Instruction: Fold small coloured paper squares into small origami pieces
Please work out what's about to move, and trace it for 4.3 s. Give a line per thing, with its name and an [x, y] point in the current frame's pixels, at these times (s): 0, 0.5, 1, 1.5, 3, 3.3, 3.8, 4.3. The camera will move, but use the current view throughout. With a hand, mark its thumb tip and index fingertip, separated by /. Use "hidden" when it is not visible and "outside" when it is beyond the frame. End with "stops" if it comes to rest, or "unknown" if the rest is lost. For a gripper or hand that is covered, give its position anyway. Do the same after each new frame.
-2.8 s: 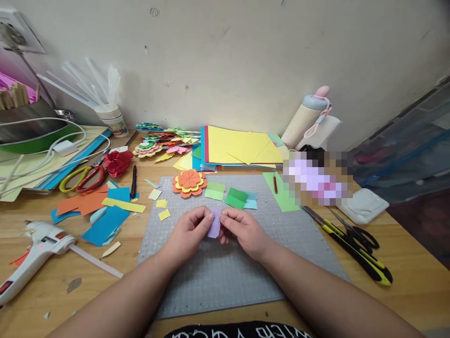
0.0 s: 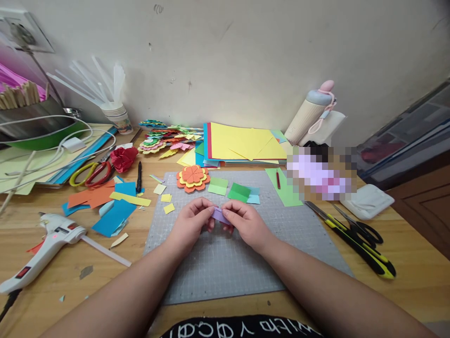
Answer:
left hand: [216, 207]/[214, 211] [217, 214]/[213, 216] [222, 212]/[215, 219] [222, 213]/[216, 220] [222, 216]/[215, 224] [223, 216]/[215, 224] [218, 210]/[212, 218] [220, 211]/[214, 218]

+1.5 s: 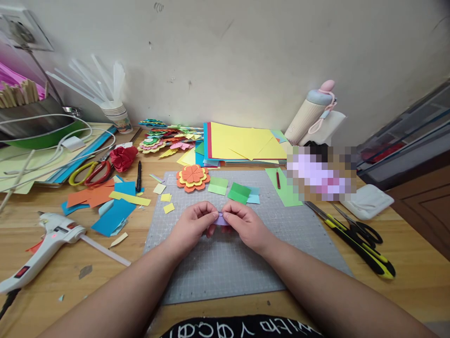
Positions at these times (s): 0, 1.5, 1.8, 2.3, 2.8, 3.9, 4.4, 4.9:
right hand: [224, 214]/[227, 224] [220, 214]/[225, 222] [220, 215]/[226, 224] [227, 205]/[225, 216] [225, 208]/[226, 218] stops

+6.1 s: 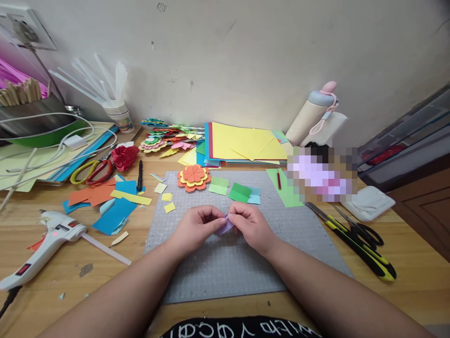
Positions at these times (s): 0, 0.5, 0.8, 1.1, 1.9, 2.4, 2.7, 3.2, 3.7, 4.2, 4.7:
small purple folded paper: [226, 226] [227, 229] [228, 229] [227, 230] [223, 229] [223, 231] [226, 218] [228, 215] stops
left hand: [228, 220]/[225, 225] [229, 226]/[226, 229] [228, 225]/[226, 231] [227, 224]/[225, 232] [226, 217]/[222, 225] [228, 220]/[222, 232] [225, 213]/[221, 223] [225, 213]/[219, 216] [225, 213]/[220, 216] [225, 215]/[219, 218] [222, 209]/[222, 216]
right hand: [230, 216]/[238, 226] [232, 218]/[238, 227] [231, 218]/[236, 228] [229, 220]/[236, 230] [229, 216]/[234, 227] [225, 220]/[232, 230] [225, 215]/[229, 218] [224, 214]/[228, 221] [221, 215]/[226, 222] [222, 215]/[227, 226] [224, 212]/[226, 222]

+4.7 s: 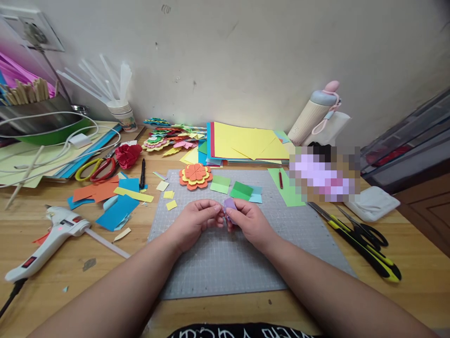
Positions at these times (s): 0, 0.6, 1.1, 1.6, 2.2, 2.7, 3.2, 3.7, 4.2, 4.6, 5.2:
small purple folded paper: [229, 209] [229, 211] [229, 210] [228, 210] [228, 212] [227, 212] [227, 212] [226, 218] stops
left hand: [224, 206]/[223, 213] [227, 213]/[223, 216] [226, 212]/[223, 216] [226, 211]/[223, 215] [226, 214]/[223, 217] [224, 212]/[221, 220] [225, 213]/[221, 220] [222, 220]/[221, 225] [223, 216]/[221, 221] [223, 217]/[217, 226] [226, 214]/[220, 223]
right hand: [226, 209]/[228, 219] [225, 214]/[228, 224] [225, 213]/[228, 223] [225, 212]/[228, 223] [225, 214]/[228, 225] [225, 213]/[225, 225] [224, 214]/[224, 224] [223, 220]/[230, 230] [225, 216]/[232, 225] stops

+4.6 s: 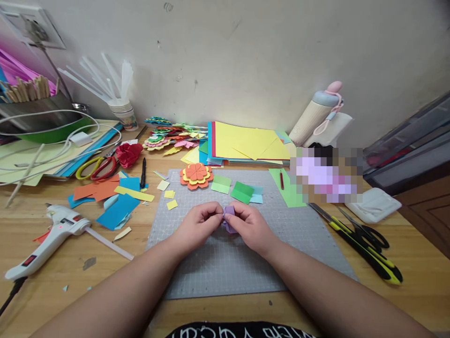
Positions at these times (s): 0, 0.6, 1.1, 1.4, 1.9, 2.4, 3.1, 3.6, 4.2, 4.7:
left hand: [224, 217]/[218, 227] [227, 214]/[221, 224] [227, 214]/[220, 225] [226, 213]/[221, 224] [225, 217]/[219, 227] [225, 217]/[219, 227] [222, 221]/[217, 229] [224, 214]/[222, 217] stops

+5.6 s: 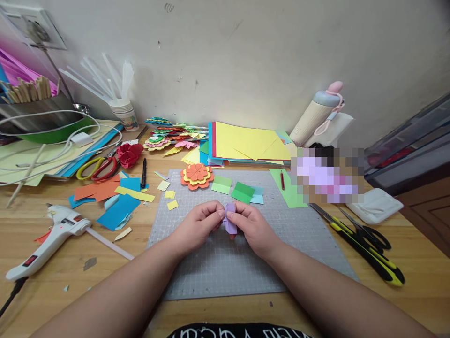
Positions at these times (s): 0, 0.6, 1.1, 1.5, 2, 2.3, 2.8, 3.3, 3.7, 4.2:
left hand: [227, 212]/[219, 225] [229, 216]/[221, 225] [229, 213]/[227, 216] [228, 216]/[226, 219] [228, 214]/[225, 219] [228, 215]/[225, 220] [228, 212]/[224, 222] [228, 212]/[222, 225] [229, 216]/[221, 228] [225, 222]/[221, 230]

